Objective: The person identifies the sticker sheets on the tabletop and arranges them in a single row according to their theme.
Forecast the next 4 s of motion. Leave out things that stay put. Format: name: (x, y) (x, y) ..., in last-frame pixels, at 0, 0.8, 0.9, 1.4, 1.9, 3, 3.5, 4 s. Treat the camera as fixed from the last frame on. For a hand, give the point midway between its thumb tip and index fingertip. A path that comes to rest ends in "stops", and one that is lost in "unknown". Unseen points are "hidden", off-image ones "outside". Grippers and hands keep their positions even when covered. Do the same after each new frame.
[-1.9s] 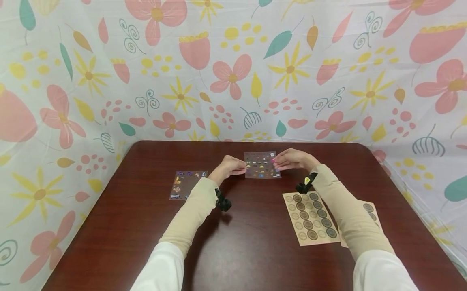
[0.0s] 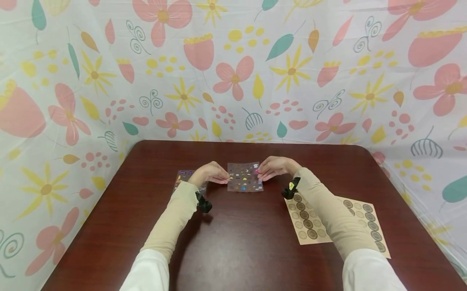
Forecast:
clear sheet of small colorful stickers: (244, 177) (236, 180) (235, 181) (230, 182) stops
left hand: (238, 177) (229, 180) (227, 180) (222, 181) (220, 182) (228, 172) (238, 170) (252, 173)
right hand: (266, 173) (257, 176) (256, 176) (251, 177) (251, 177) (260, 164) (267, 161) (276, 164)

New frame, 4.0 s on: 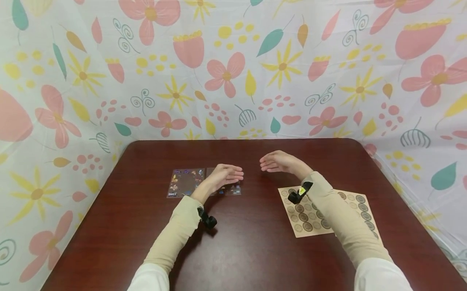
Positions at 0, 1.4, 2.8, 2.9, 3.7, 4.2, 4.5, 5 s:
tan sheet of round stickers: (306, 212) (306, 212) (306, 211) (306, 211) (303, 200) (298, 196) stops
left hand: (246, 170) (278, 191) (286, 196) (285, 196) (286, 186) (283, 183) (283, 183) (287, 188)
right hand: (270, 160) (313, 172) (323, 188) (322, 188) (316, 181) stops

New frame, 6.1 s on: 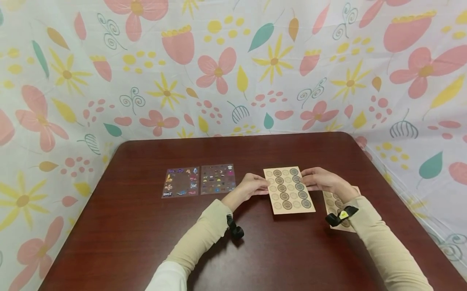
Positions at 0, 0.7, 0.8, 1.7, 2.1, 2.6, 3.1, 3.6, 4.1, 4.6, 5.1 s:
tan sheet of round stickers: (289, 190) (282, 187) (280, 187) (274, 182) (272, 181) (269, 179) (264, 178) (260, 176) (258, 174) stops
left hand: (277, 183) (270, 181) (269, 180) (264, 176) (262, 175) (258, 173) (254, 171) (251, 169) (248, 168) stops
right hand: (305, 179) (298, 177) (297, 177) (292, 174) (291, 174) (287, 172) (283, 169) (279, 168) (277, 164) stops

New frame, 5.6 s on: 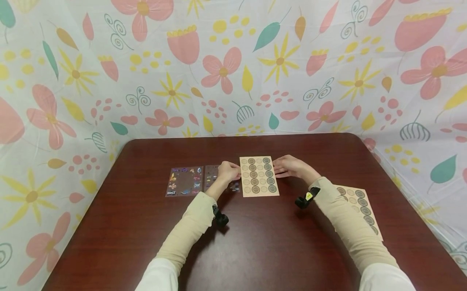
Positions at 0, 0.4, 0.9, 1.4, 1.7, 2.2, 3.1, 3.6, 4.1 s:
left hand: (248, 170) (247, 169) (249, 166) (249, 166) (250, 165) (253, 164) (265, 168) (271, 171) (280, 173)
right hand: (280, 163) (280, 164) (280, 162) (282, 162) (284, 160) (290, 155) (298, 159) (306, 163) (317, 165)

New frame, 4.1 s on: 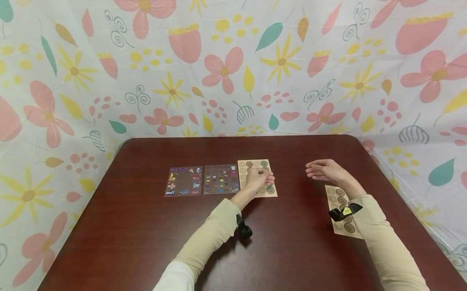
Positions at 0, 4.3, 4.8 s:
tan sheet of round stickers: (350, 211) (350, 212) (338, 207)
left hand: (280, 174) (334, 198) (332, 195)

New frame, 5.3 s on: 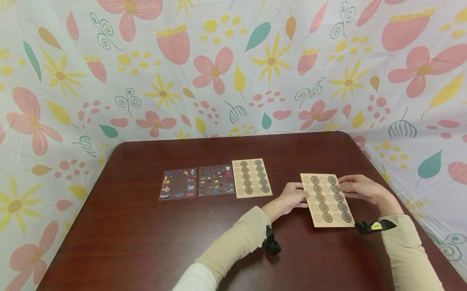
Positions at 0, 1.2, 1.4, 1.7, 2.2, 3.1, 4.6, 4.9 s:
tan sheet of round stickers: (327, 200) (319, 191) (317, 190) (316, 188) (313, 187) (305, 182) (296, 177) (294, 176)
left hand: (319, 192) (307, 187) (306, 186) (304, 185) (302, 183) (294, 179) (285, 172) (282, 171)
right hand: (343, 185) (335, 183) (334, 184) (332, 183) (330, 181) (325, 178) (316, 171) (315, 170)

